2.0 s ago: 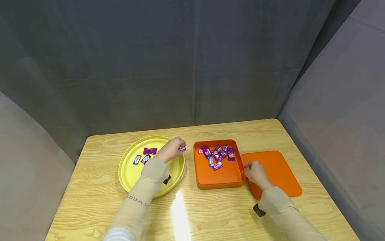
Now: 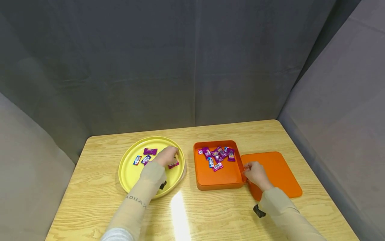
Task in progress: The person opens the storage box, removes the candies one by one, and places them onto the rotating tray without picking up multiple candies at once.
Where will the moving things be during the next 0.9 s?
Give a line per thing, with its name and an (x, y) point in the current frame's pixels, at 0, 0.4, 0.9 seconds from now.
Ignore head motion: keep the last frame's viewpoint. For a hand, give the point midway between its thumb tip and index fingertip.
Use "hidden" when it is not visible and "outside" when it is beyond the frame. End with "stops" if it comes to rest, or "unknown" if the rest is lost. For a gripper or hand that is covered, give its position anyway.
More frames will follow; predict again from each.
left hand: (183, 156) (193, 143) (218, 145)

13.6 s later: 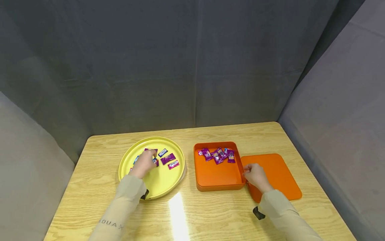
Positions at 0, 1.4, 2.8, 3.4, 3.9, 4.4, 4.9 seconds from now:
blue candy with white label: (155, 161) hidden hidden (138, 175) stops
left hand: (162, 160) (145, 171) (158, 144) (190, 139) (215, 142) (221, 150) (217, 155)

